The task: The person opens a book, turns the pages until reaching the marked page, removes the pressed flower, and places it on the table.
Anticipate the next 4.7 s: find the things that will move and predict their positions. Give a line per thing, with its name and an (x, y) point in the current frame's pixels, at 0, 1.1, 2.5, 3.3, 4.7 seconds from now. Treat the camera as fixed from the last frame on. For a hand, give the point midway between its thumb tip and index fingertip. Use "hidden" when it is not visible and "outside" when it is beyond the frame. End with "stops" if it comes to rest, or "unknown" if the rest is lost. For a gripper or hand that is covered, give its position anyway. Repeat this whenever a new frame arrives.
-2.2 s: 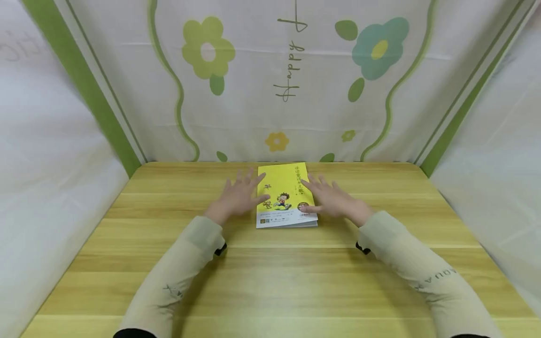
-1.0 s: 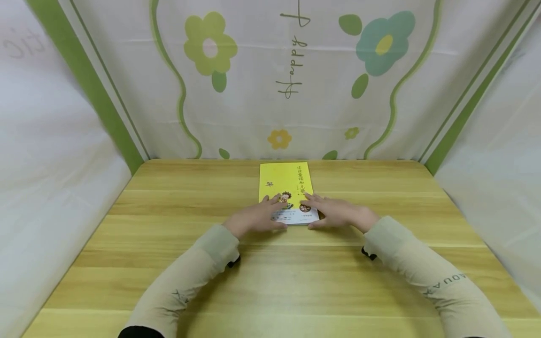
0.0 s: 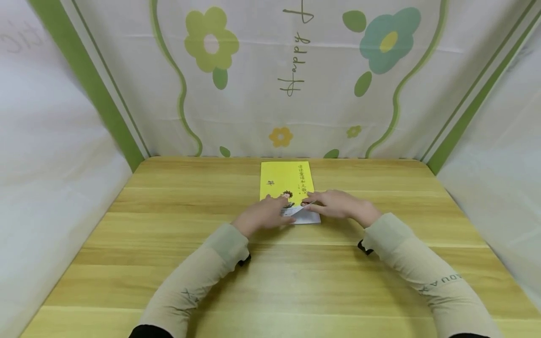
yellow paperback book: (288, 191) (288, 190) (286, 191) (266, 188) (262, 191)
left hand: (293, 214) (295, 206) (278, 170) (251, 183) (251, 194)
right hand: (304, 206) (312, 194) (306, 216) stops

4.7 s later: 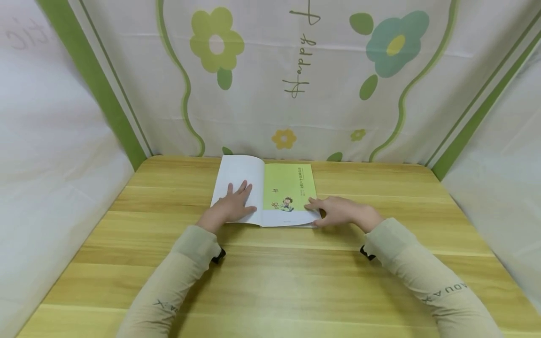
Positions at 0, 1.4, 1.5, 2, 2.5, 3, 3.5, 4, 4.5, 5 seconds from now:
right hand: (310, 217) (308, 196) (307, 192) (303, 183) (290, 187) (282, 196) (298, 208) (308, 213) (315, 219) (317, 220)

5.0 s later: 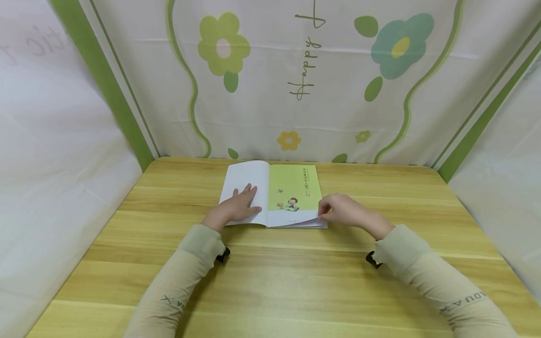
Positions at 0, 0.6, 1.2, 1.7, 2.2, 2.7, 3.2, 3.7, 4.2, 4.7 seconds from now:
right hand: (321, 221) (313, 199) (289, 191) (269, 206) (257, 215) (257, 218) (285, 218) (311, 223) (315, 220) (315, 210)

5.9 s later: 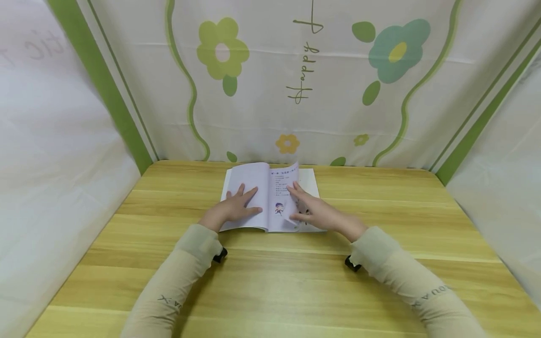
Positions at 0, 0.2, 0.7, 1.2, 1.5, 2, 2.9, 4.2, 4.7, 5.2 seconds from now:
right hand: (289, 203) (283, 205) (272, 209) (264, 215) (260, 217) (261, 221) (305, 225) (316, 213) (310, 199) (291, 202)

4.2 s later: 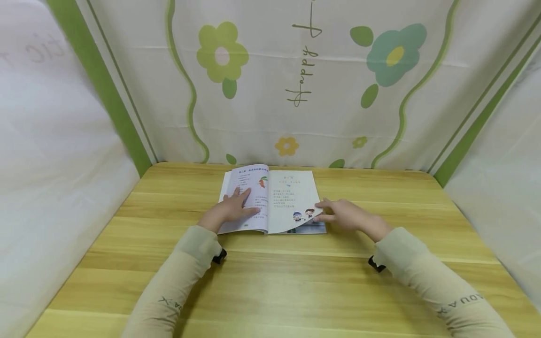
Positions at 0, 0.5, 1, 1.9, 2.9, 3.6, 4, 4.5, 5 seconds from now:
right hand: (315, 214) (309, 200) (290, 204) (265, 222) (257, 224) (281, 223) (297, 227) (309, 226) (316, 226)

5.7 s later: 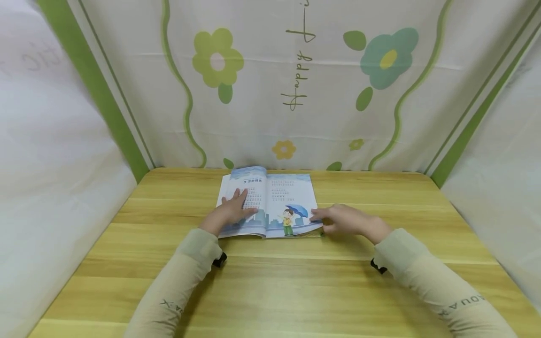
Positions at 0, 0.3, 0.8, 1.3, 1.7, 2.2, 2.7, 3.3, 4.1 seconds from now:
right hand: (318, 227) (315, 217) (307, 200) (288, 192) (271, 203) (263, 217) (259, 220) (262, 221) (301, 231)

